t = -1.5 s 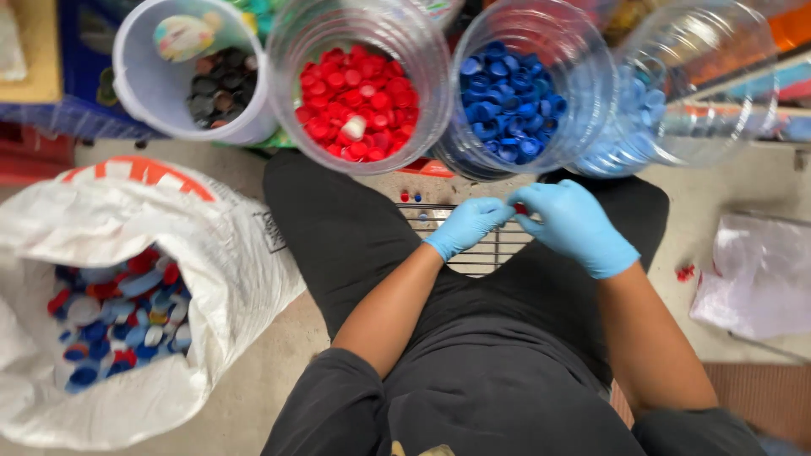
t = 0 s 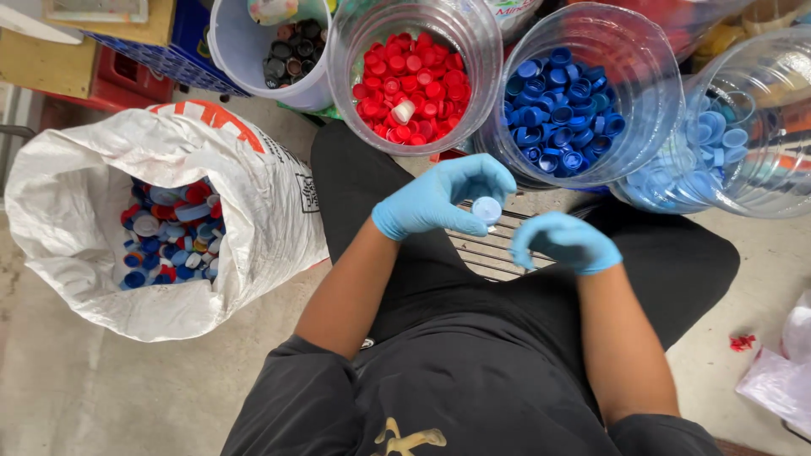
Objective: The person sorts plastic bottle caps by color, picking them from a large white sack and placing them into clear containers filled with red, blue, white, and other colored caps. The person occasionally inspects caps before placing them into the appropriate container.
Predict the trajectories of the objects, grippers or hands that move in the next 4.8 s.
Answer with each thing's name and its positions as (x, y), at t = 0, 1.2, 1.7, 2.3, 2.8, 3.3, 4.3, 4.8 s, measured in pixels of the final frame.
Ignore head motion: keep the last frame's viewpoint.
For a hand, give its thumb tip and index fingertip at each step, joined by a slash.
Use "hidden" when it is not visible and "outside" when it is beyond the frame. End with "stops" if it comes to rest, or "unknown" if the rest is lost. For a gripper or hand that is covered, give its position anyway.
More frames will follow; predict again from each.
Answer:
small bunch of dark blue bottle caps: hidden hidden hidden hidden (130, 224) (132, 228) (136, 236) (96, 258)
left hand: (495, 235)/(513, 184) (440, 101)/(447, 62) (259, 220)/(230, 207) (218, 221)/(222, 216) (150, 209)/(141, 213) (117, 215)/(116, 228) (159, 216)/(143, 227) (155, 248)/(115, 251)
right hand: (547, 241)/(515, 251) (484, 229)/(483, 227) (480, 239)/(481, 231) (480, 219)/(477, 218) (483, 220)/(481, 220) (487, 219)/(484, 221) (485, 220)/(480, 225) (474, 224)/(460, 220)

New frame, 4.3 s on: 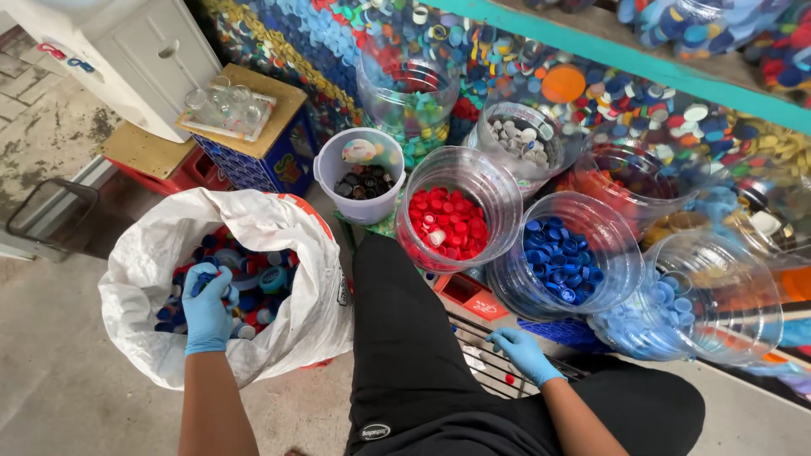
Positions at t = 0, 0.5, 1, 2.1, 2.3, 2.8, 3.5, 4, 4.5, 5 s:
small bunch of dark blue bottle caps: (203, 282) (209, 278) (530, 321) (514, 312) (513, 304) (516, 311) (522, 328) (525, 340) (531, 329) (531, 328)
dark blue bottle cap: hidden hidden hidden (612, 283) (652, 259) hidden hidden hidden hidden hidden
green bottle cap: hidden hidden hidden (513, 317) (514, 309) (517, 318) (527, 345) (545, 314) (580, 295) (569, 231)
dark blue bottle cap: hidden hidden hidden hidden hidden hidden hidden (541, 310) (571, 293) (563, 236)
left hand: (228, 270)/(213, 276) (254, 282)/(226, 275) (540, 348)/(540, 336) (535, 338)/(530, 322) (530, 326)/(527, 312) (539, 331)/(536, 321) (523, 367)/(534, 360) (532, 363)/(542, 353) (543, 352)/(544, 338) (543, 347)/(544, 336)
right hand: (494, 336)/(488, 342) (494, 328)/(480, 325) (558, 325)/(546, 309) (603, 286)/(618, 273) (639, 261)/(649, 249) (557, 295)/(550, 277) (532, 334)/(532, 327) (550, 310)/(540, 299) (576, 289)/(565, 279) (565, 228)/(554, 218)

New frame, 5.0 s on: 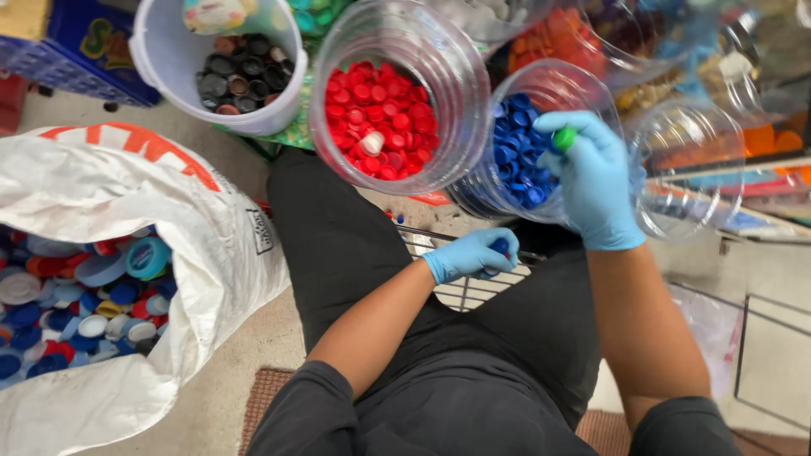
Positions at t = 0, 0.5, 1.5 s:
small bunch of dark blue bottle caps: (501, 247) (507, 244) (495, 227)
dark blue bottle cap: (555, 146) (566, 104) (593, 5)
left hand: (515, 267)/(515, 254) (521, 265)/(524, 253) (508, 247)/(508, 235)
right hand: (558, 133)/(543, 119) outside (556, 8)/(577, 29)

